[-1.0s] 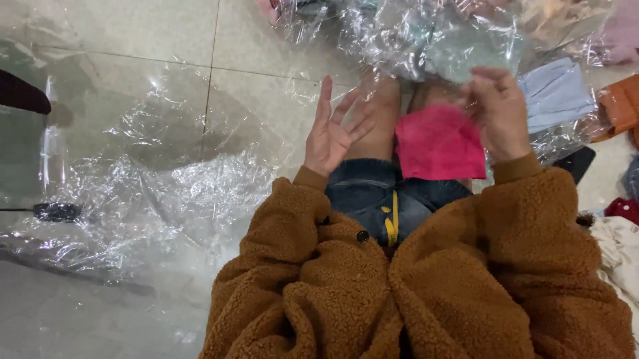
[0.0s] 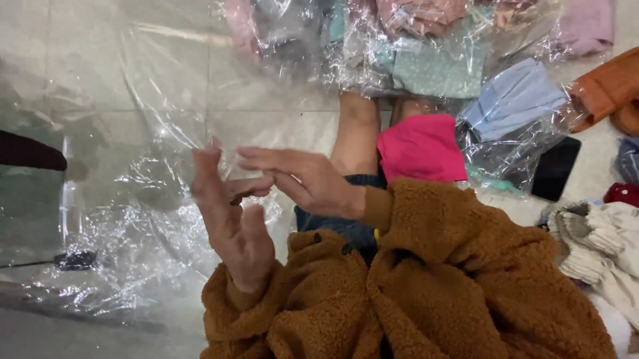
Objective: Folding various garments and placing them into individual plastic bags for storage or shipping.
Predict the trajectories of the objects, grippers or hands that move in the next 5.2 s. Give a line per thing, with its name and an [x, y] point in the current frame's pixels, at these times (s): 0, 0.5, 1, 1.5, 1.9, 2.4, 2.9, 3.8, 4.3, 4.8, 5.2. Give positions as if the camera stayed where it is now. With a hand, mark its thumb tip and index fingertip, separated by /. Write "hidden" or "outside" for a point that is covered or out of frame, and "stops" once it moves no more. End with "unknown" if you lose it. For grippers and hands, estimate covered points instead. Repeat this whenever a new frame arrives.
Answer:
folded bright pink garment: [421, 150] [421, 150] [421, 150] [416, 156] [471, 143] [406, 147] [322, 136] [310, 132] [300, 125] [328, 46] [371, 136]
clear plastic bag: [195, 135] [349, 132] [325, 116] [363, 129] [359, 138] [345, 143] [340, 141] [332, 141] [314, 125] [362, 72] [397, 149]
left hand: [246, 196]/[206, 159] [348, 139]/[303, 103] [303, 129]/[292, 135] [338, 129]/[334, 127] [346, 127]/[344, 105] [393, 125]/[393, 105] [377, 145]/[381, 126] [339, 208]/[308, 170] [298, 172]/[315, 171] [229, 115]/[255, 98] [323, 178]/[340, 183]
right hand: [272, 171]/[249, 161] [380, 144]/[369, 136] [375, 154]/[364, 157] [422, 149]/[451, 131] [485, 149]/[487, 127] [401, 142]/[398, 126] [374, 140]/[379, 134] [371, 80]/[354, 83] [320, 54]/[309, 59] [531, 109]/[511, 33] [486, 186]/[478, 206]

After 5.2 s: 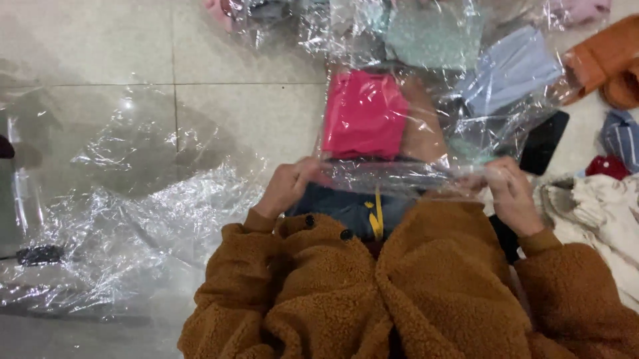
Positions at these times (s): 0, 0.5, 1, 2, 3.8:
folded bright pink garment: [364, 115] [367, 113] [369, 107] [376, 117] outside
clear plastic bag: [394, 130] [397, 124] [389, 115] [393, 127] outside
left hand: [314, 165]/[332, 168] [328, 124]/[333, 157] [352, 111]/[335, 77] [370, 119]/[350, 94] outside
right hand: [487, 167]/[476, 188] [481, 140]/[499, 129] [395, 138]/[401, 101] [413, 130]/[429, 102] [459, 131]/[451, 119]

